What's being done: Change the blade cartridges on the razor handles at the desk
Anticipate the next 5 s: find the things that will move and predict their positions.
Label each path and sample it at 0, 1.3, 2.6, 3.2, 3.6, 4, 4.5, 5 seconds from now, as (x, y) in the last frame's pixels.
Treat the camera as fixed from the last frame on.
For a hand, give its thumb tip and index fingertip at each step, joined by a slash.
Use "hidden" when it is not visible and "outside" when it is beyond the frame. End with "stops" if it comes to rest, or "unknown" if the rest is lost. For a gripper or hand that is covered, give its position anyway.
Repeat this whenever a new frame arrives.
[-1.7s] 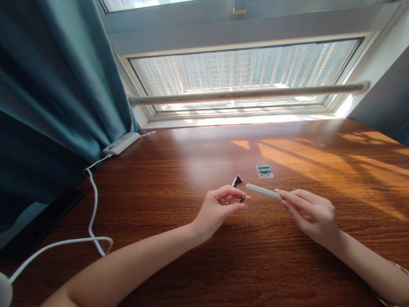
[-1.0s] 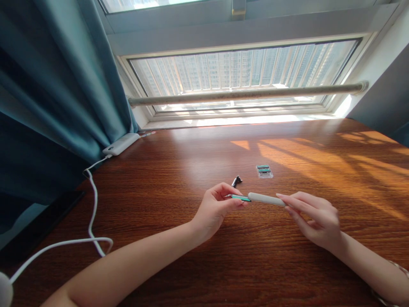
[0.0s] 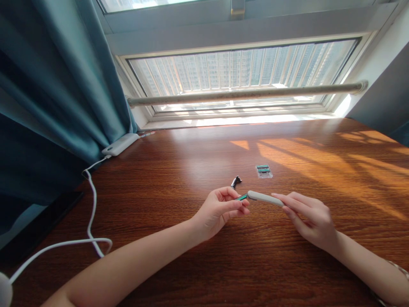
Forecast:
white toothbrush: (275, 200) (273, 197) (270, 200) (272, 200) (271, 202) (271, 203) (271, 208) (272, 198)
black and green blade cartridge: (242, 198) (244, 204) (242, 200) (244, 204) (243, 205) (243, 206) (242, 201) (242, 199)
left hand: (244, 204)/(239, 201) (249, 211)/(253, 205) (247, 208)/(248, 193) (251, 219)/(248, 195) (251, 218)/(245, 197) (251, 221)/(246, 198) (251, 220)/(248, 197) (249, 215)/(249, 192)

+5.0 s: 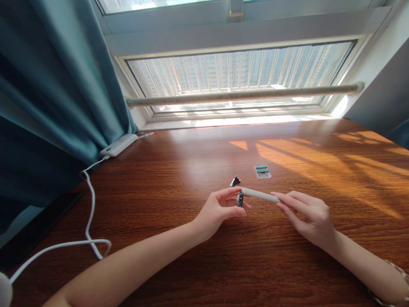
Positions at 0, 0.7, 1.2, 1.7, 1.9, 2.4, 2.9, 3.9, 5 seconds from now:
white toothbrush: (270, 198) (272, 191) (294, 206) stops
silver and black razor handle: (231, 185) (231, 185) (231, 185) (231, 185) (231, 185) (231, 185) (231, 185) (231, 185) (224, 189)
black and green blade cartridge: (240, 200) (243, 203) (241, 204) (236, 194) (234, 191) (238, 189) (247, 197) (238, 194) (251, 175)
left hand: (247, 215)/(247, 192) (250, 219)/(249, 194) (250, 221)/(248, 201) (228, 183)/(245, 199) (228, 183)/(246, 200) (230, 185)/(245, 196) (242, 204)/(245, 193) (237, 196)/(241, 193) (228, 192)/(226, 190)
right hand: (282, 208)/(272, 196) (278, 196)/(271, 188) (272, 203)/(261, 191) (243, 201)/(234, 190) (244, 197)/(240, 190) (245, 189)/(244, 187) (249, 185)/(248, 183) (242, 205)/(237, 180) (254, 177)/(250, 174)

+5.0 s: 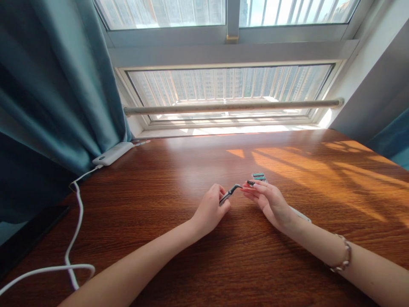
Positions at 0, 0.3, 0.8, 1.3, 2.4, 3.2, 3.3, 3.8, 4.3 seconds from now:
silver and black razor handle: (224, 198) (228, 206) (234, 223) (238, 230) (236, 237) (237, 234) (237, 234) stops
black and green blade cartridge: (251, 183) (253, 185) (248, 194) (250, 199) (250, 203) (251, 204) stops
left hand: (229, 201)/(226, 199) (240, 205)/(237, 204) (241, 208)/(242, 230) (247, 215)/(247, 233) (246, 216)/(247, 237) (247, 218)/(245, 238) (248, 218)/(245, 238) (247, 218)/(246, 238) (248, 220)/(247, 241)
right hand: (254, 186)/(250, 182) (258, 191)/(251, 182) (254, 201)/(242, 191) (260, 207)/(240, 195) (259, 212)/(240, 199) (261, 214)/(243, 197) (261, 214)/(244, 198) (261, 215)/(243, 198) (261, 218)/(244, 200)

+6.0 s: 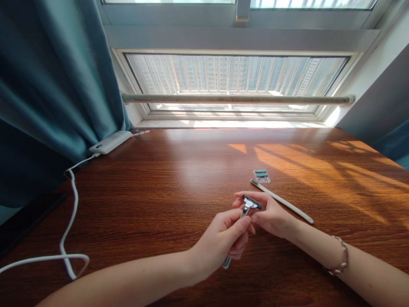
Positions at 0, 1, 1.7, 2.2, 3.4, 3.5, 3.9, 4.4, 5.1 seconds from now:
white toothbrush: (281, 200) (288, 206) (291, 185) (273, 172) (367, 175) (367, 176) (339, 176) (341, 177) (356, 183)
silver and black razor handle: (238, 234) (242, 223) (252, 196) (255, 198) (256, 199) (256, 199) (256, 199) (257, 199) (256, 195)
black and green blade cartridge: (252, 202) (255, 190) (257, 171) (265, 174) (262, 174) (262, 174) (262, 174) (262, 174) (252, 169)
clear plastic cartridge case: (262, 176) (262, 176) (262, 176) (263, 175) (353, 174) (355, 174) (360, 176) stops
left hand: (251, 218)/(252, 234) (248, 200)/(252, 215) (265, 183)/(264, 181) (271, 188)/(270, 183) (270, 190)/(270, 185) (270, 190)/(270, 185) (270, 190)/(270, 185) (272, 190)/(271, 185) (271, 188)/(266, 181)
right hand: (249, 220)/(238, 197) (287, 203)/(286, 198) (281, 183)/(278, 188) (262, 181)/(269, 177) (341, 178)/(351, 183) (342, 177)/(352, 180) (336, 177)/(334, 175) (337, 177)/(338, 174) (289, 187)/(283, 185)

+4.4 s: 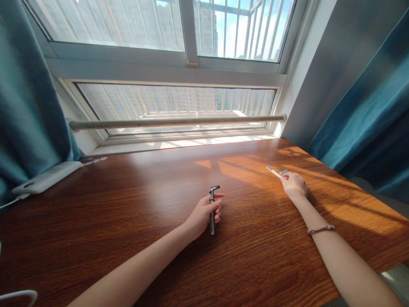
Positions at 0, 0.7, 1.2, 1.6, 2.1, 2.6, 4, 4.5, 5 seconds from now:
silver and black razor handle: (212, 211) (207, 208) (206, 216) (212, 205) (219, 208) (260, 180) (281, 183) stops
black and green blade cartridge: (215, 187) (205, 184) (203, 186) (211, 180) (209, 186) (250, 163) (270, 170) stops
left hand: (223, 200)/(225, 196) (219, 199)/(220, 193) (218, 199)/(219, 197) (213, 196)/(212, 195) (219, 202)/(218, 198) (229, 210)/(227, 206) stops
right hand: (281, 178)/(282, 176) (238, 194)/(236, 193) (219, 231)/(213, 228) (221, 220)/(220, 215) (226, 218)/(223, 215) (263, 185)/(262, 186) (283, 187)/(286, 185) (285, 187)/(286, 185) (291, 186)/(294, 184)

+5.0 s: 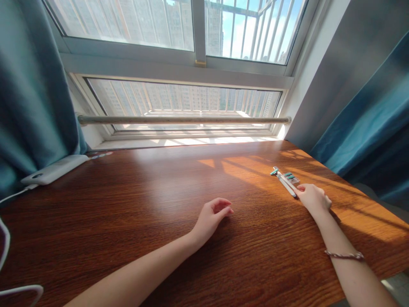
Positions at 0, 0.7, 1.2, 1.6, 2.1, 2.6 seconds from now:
left hand: (231, 208)/(232, 206) (229, 205)/(230, 205) (202, 229)/(215, 216) (206, 235)/(217, 224) (208, 238)/(219, 223) (209, 237)/(218, 223)
right hand: (294, 189)/(298, 187) (292, 183)/(294, 180) (187, 254)/(176, 228) (190, 249)/(177, 233) (189, 253)/(178, 233) (188, 258)/(177, 233)

